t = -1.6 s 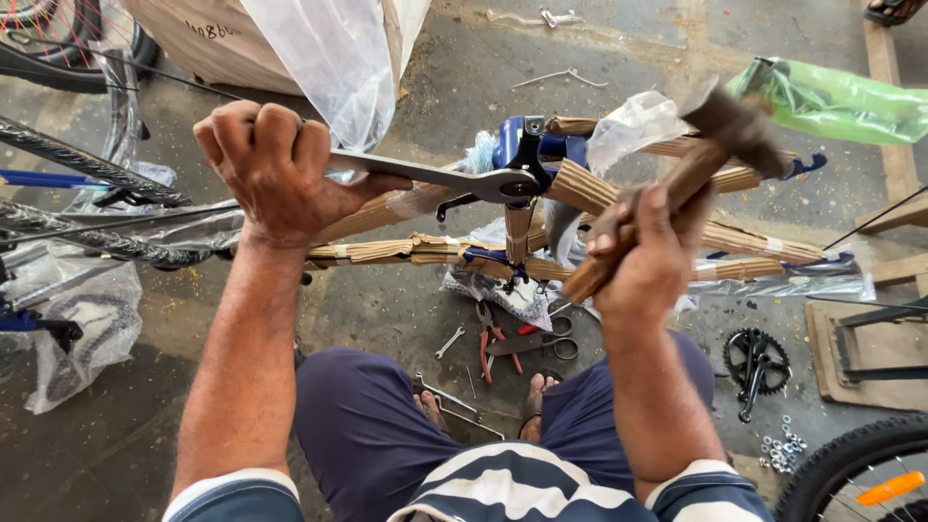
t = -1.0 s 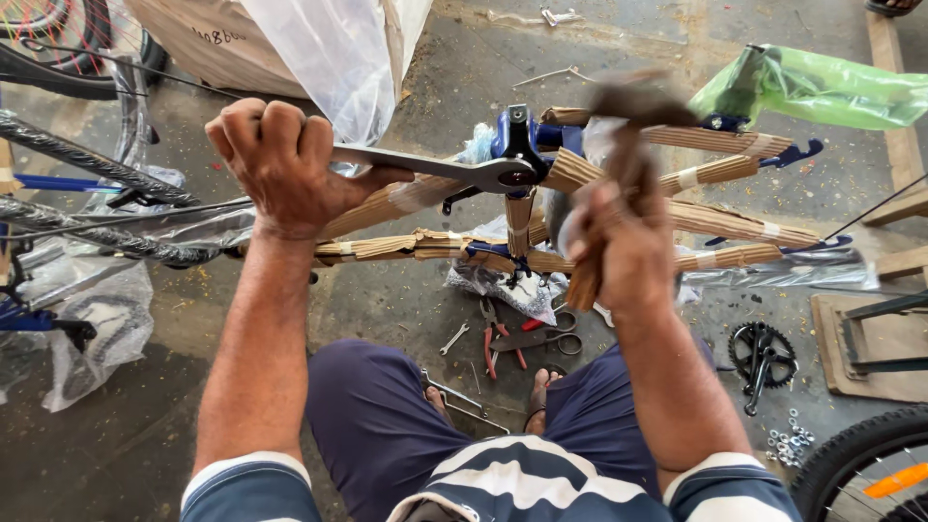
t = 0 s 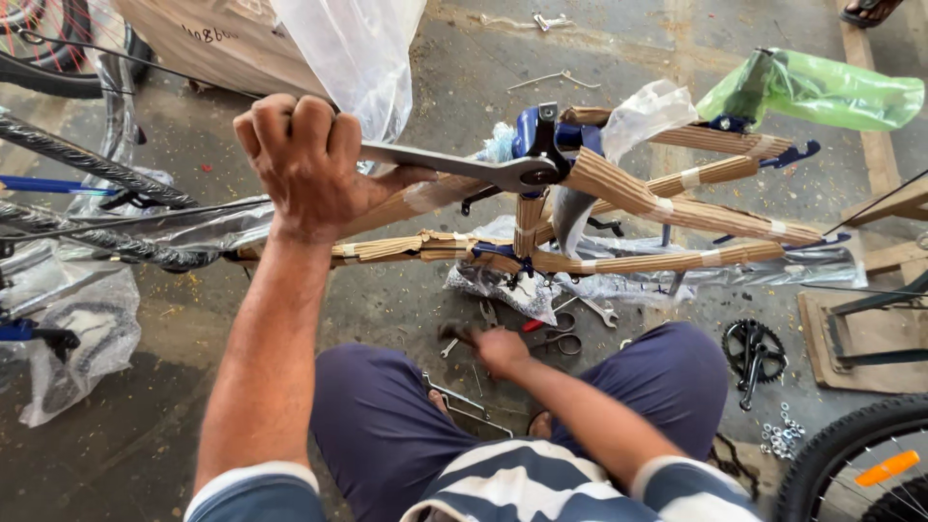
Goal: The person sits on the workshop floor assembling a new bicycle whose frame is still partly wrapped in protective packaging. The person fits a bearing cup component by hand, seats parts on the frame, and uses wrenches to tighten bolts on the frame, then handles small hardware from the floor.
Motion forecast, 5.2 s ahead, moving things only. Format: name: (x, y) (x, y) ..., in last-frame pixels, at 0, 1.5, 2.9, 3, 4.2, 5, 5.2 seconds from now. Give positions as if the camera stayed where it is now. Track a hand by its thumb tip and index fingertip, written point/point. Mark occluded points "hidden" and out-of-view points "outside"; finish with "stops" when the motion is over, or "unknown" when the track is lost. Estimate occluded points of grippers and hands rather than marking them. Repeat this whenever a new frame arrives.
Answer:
wooden-handled hammer: (476, 338) (504, 345) stops
large silver open-ended wrench: (423, 158) (409, 155) (512, 360) stops
dirty brown rag: hidden hidden hidden (743, 458) (741, 503) (718, 479) (718, 479)
left hand: (425, 171)/(342, 143) (418, 182)/(326, 157) (453, 379)/(451, 370) (442, 379)/(449, 370) (447, 399)/(452, 394) (306, 390)/(314, 388) (259, 421)/(242, 420)
right hand: (472, 357)/(468, 328) (567, 159)/(571, 140) (482, 371)/(480, 346) (548, 391)/(557, 366) (730, 494)/(743, 488) outside/(558, 515) (559, 521)/(558, 505)

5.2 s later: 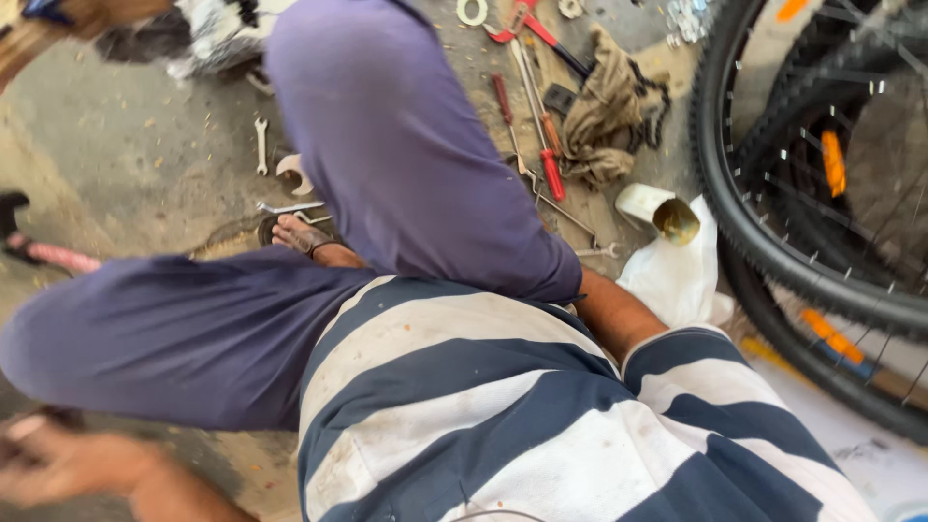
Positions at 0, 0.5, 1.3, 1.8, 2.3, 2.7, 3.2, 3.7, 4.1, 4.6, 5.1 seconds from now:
dark metal bottom bracket spindle: hidden hidden hidden hidden hidden hidden (350, 192) (191, 95) (248, 52) (215, 51) (207, 57)
left hand: (10, 416)/(4, 420) (384, 350)/(380, 358) (385, 350)/(384, 354) (387, 351)/(386, 353) (402, 359)/(402, 361) (408, 358)/(409, 359) (140, 340)/(83, 297) (206, 127)/(185, 99) (229, 84)/(221, 58) (167, 74)/(151, 49) (101, 81)/(142, 54)
right hand: (460, 253)/(455, 237) (544, 267)/(538, 254) (571, 265)/(568, 252) (585, 275)/(583, 262) (589, 277)/(586, 265) (601, 276)/(599, 266) (342, 232)/(299, 196) (250, 88)/(214, 46) (281, 57)/(258, 20) (276, 56)/(251, 13) (280, 49)/(259, 20)

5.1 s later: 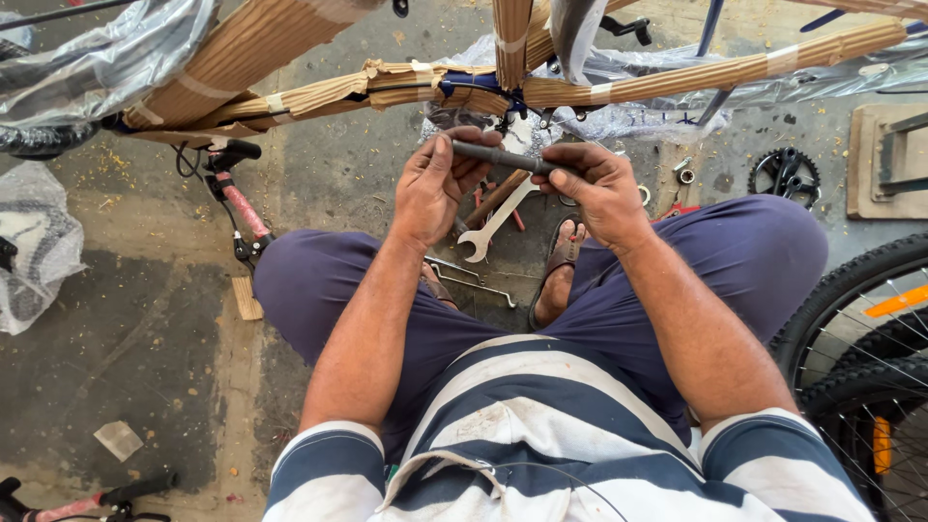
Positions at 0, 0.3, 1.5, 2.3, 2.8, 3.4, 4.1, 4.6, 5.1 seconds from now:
dark metal bottom bracket spindle: (508, 158) (517, 163) (513, 181) outside outside outside hidden hidden hidden
left hand: (443, 141)/(473, 138) (483, 165)/(487, 154) (508, 193)/(517, 178) outside outside outside outside (389, 183)/(365, 163) (434, 245)/(429, 237)
right hand: (554, 176)/(547, 153) (556, 177)/(556, 147) (535, 210)/(529, 175) outside outside outside (741, 58)/(752, 51) (669, 226)/(685, 226) (673, 173)/(694, 158)

